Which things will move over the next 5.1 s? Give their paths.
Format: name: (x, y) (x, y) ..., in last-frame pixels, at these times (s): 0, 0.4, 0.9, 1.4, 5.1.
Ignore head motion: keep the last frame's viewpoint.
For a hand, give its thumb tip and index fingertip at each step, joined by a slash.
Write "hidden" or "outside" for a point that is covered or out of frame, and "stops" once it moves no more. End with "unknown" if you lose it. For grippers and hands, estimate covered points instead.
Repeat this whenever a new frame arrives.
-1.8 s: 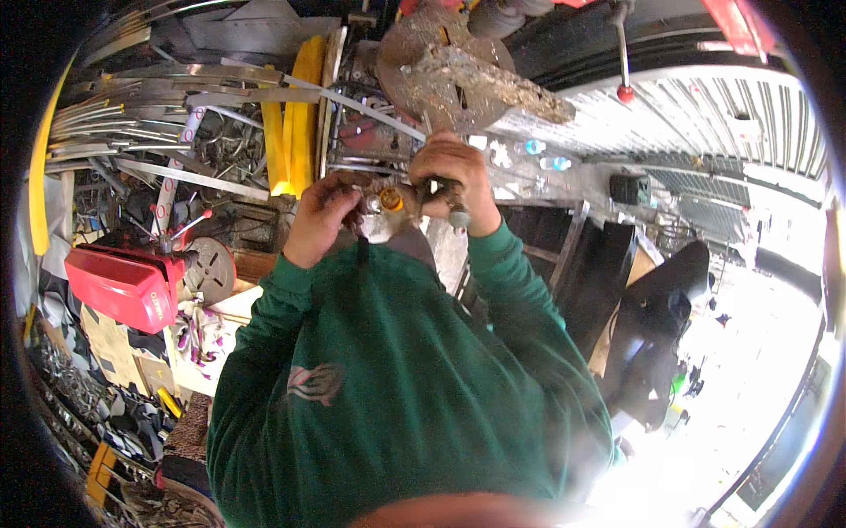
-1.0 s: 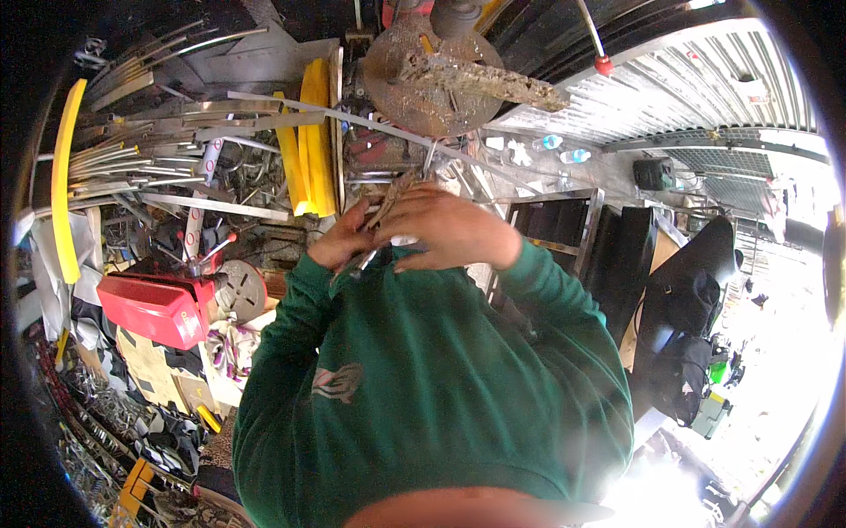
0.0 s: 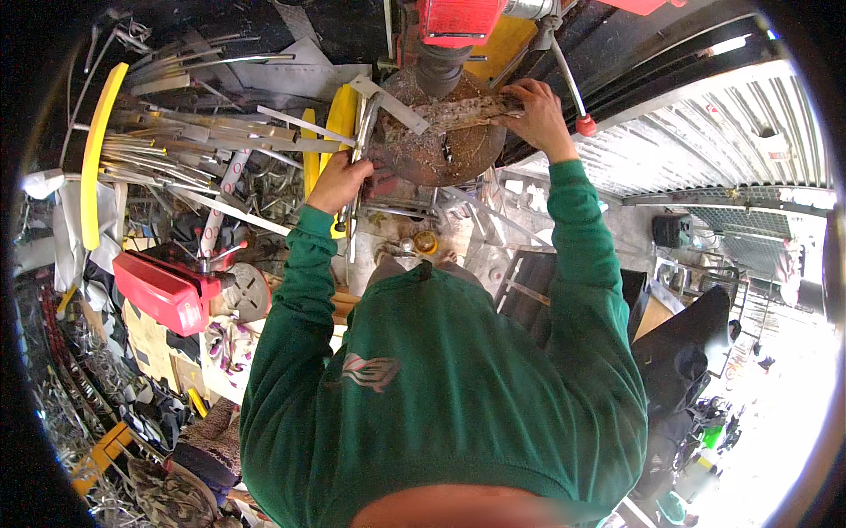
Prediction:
chrome tube frame with flat metal tab: (362, 135) (367, 118) (391, 130) stops
worn wooden block: (456, 115) (461, 103) (473, 103) (442, 113) (454, 78)
left hand: (370, 161)/(369, 159) (374, 142)/(364, 149) (395, 155)/(386, 162) (396, 147)/(381, 155) (397, 156)/(382, 150)
right hand: (505, 122)/(509, 91) (553, 76)/(557, 62) (549, 104)/(551, 98) (469, 90)/(489, 77) (726, 72)/(701, 74)

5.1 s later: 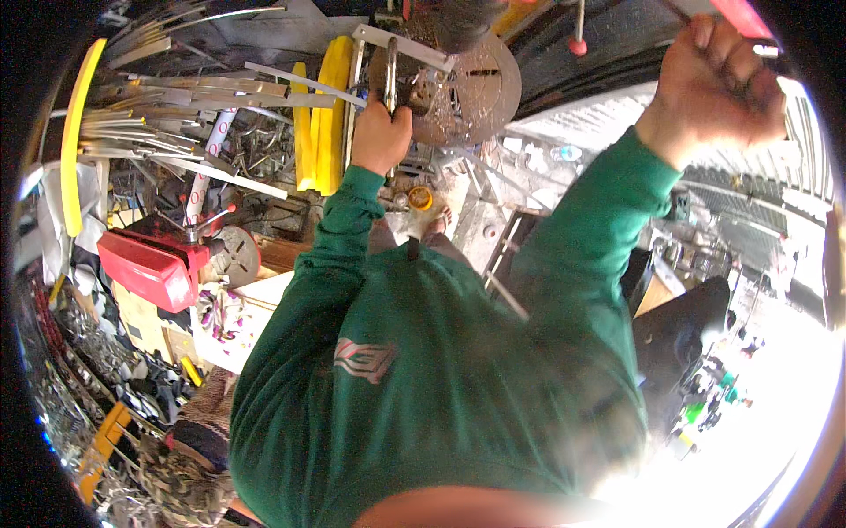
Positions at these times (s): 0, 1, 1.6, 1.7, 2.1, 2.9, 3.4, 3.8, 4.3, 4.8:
chrome tube frame with flat metal tab: (391, 79) (379, 93) (372, 101) (369, 100) (365, 105) (378, 96) (387, 95) (389, 94) (384, 81) (387, 80)
drill press feed lever: (679, 12) (670, 9) (666, 20) (665, 18) (669, 20) (653, 17) (649, 13) (652, 15) outside (659, 10)
left hand: (401, 112)/(384, 105) (399, 138)/(389, 128) (392, 141)/(383, 142) (391, 141)/(380, 140) (387, 143)/(374, 144) (399, 140)/(382, 134) (404, 139)/(384, 125) (410, 134)/(395, 132) (392, 128)/(378, 127) (385, 126)/(374, 127)
right hand: (779, 94)/(752, 85) (772, 131)/(736, 101) (704, 100)/(703, 116) (700, 105)/(700, 114) (696, 116)/(697, 120) (692, 113)/(695, 120) (733, 108)/(712, 116) (732, 118)/(710, 122) (767, 91)/(749, 98) (751, 108)/(731, 114)

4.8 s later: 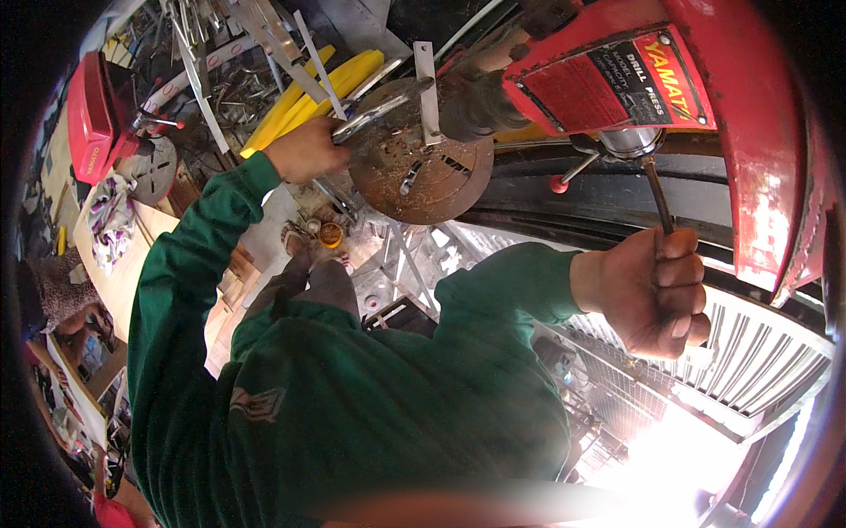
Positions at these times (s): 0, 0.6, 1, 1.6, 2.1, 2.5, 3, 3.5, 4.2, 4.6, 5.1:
chrome tube frame with flat metal tab: (377, 114) (378, 112) (378, 112) (376, 112) (367, 108) (359, 113) (353, 114) (351, 113) (362, 122) (361, 123) (354, 135)
drill press feed lever: (661, 201) (652, 204) (648, 202) (645, 203) (639, 198) (644, 200) (638, 196) (639, 200) (648, 202) (636, 211) (622, 208)
left hand: (343, 152)/(335, 147) (345, 152)/(336, 146) (345, 153)/(336, 142) (345, 152)/(341, 140) (348, 146)/(339, 133) (352, 144)/(337, 126) (344, 142)/(332, 139) (345, 142)/(331, 141) (361, 153)/(339, 148) (360, 159)/(344, 148) (358, 161)/(345, 143)
right hand: (693, 321)/(666, 317) (666, 324)/(645, 320) (650, 325)/(634, 321) (644, 320)/(628, 318) (621, 307)/(615, 310) (603, 301)/(615, 308) (595, 297)/(613, 304) (592, 299)/(602, 300) (611, 298)/(617, 305) (602, 310)/(605, 312) (584, 311)/(596, 311)

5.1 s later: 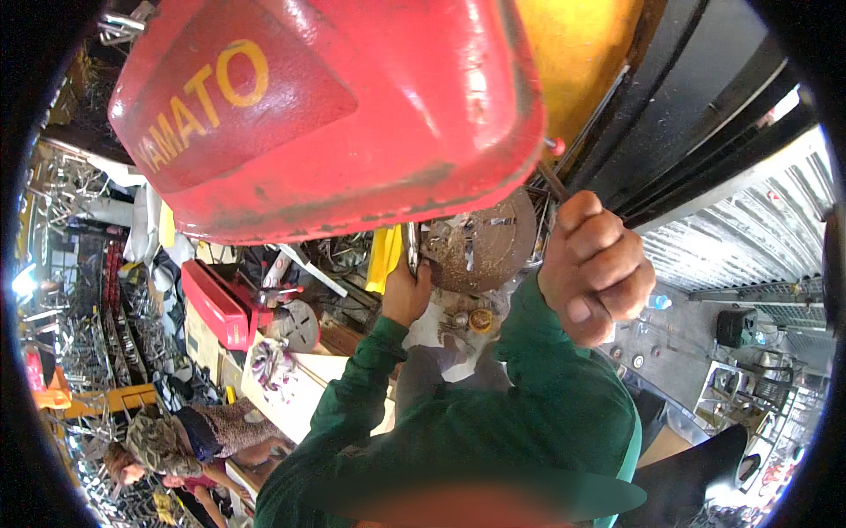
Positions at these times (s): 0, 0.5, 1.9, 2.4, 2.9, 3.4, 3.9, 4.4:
chrome tube frame with flat metal tab: (412, 246) (412, 239) (408, 240) (406, 242) (406, 242) (407, 244) (406, 238) (406, 226)
drill press feed lever: (554, 182) (549, 176) (546, 173) (545, 172) (541, 171) (541, 175) (540, 174) (551, 165)
right hand: (568, 306)/(609, 293) (571, 301)/(608, 292) (566, 305)/(605, 292) (559, 306)/(598, 297) (558, 310)/(595, 298) (552, 309)/(592, 300) (551, 303)/(590, 292) (596, 253)/(632, 266)

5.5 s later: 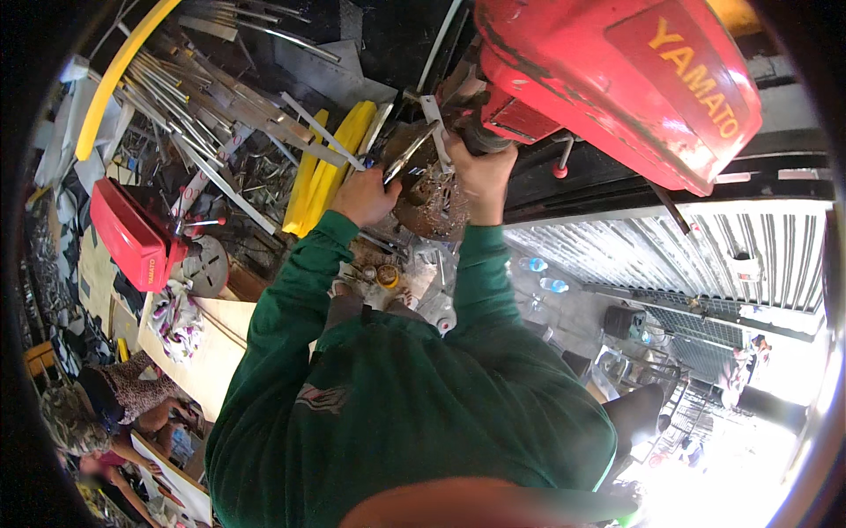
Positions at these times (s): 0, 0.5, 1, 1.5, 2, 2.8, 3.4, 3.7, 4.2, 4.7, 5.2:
chrome tube frame with flat metal tab: (408, 152) (407, 152) (403, 147) (400, 149) (393, 153) (385, 162) (384, 166) stops
worn wooden block: (449, 148) (477, 148) stops
drill press feed lever: (670, 209) (670, 209) (633, 165) (632, 172) (631, 175) (625, 180) (619, 173) (617, 172) (614, 172) stops
left hand: (396, 181)/(378, 181) (395, 178)/(377, 178) (391, 170)/(372, 170) (391, 174)/(371, 174) (388, 175)/(369, 176) (385, 182)/(373, 179) (387, 185)/(373, 181) (385, 188)/(369, 188) (387, 188)/(372, 188) (381, 189)/(364, 195) (386, 186)/(372, 197)
right hand: (446, 132)/(463, 119) (669, 277)/(685, 250) (686, 245)/(664, 240) (666, 254)/(647, 249) (651, 260)/(636, 256) (632, 271)/(621, 263) (621, 280)/(615, 263) (619, 278)/(611, 263) (614, 276)/(604, 260) (610, 277)/(601, 260) (603, 276)/(598, 256)

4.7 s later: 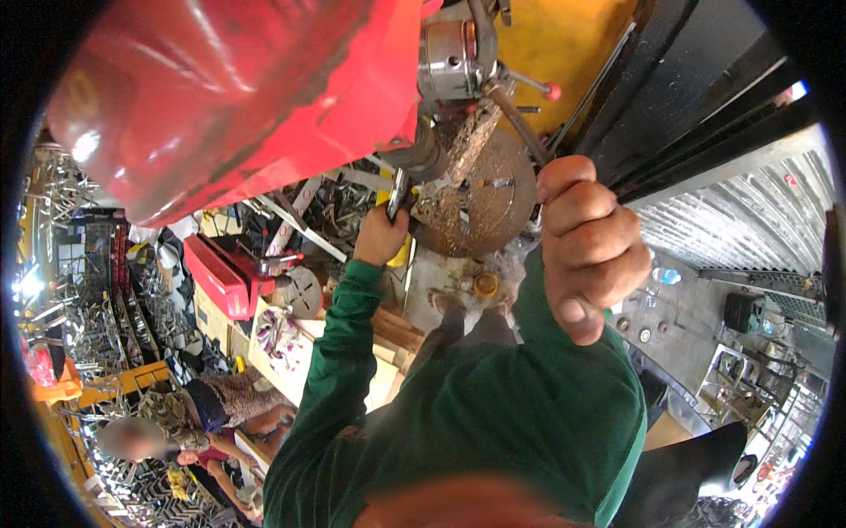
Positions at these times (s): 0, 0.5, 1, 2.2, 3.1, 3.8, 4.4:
chrome tube frame with flat metal tab: (398, 193) (396, 192) (395, 192) (395, 196) (418, 174) (421, 168) (420, 166)
drill press feed lever: (522, 128) (521, 123) (521, 126) (521, 128) (522, 118) (634, 165) (634, 165)
left hand: (403, 211)/(395, 219) (402, 208)/(397, 220) (401, 207)/(394, 219) (403, 208)/(393, 221) (414, 206)/(406, 212) stops
right hand: (574, 304)/(586, 270) (561, 304)/(574, 265) (557, 314)/(571, 272) (578, 318)/(570, 281) (643, 263)/(620, 237) (402, 170)/(448, 123) (510, 194)/(552, 128)

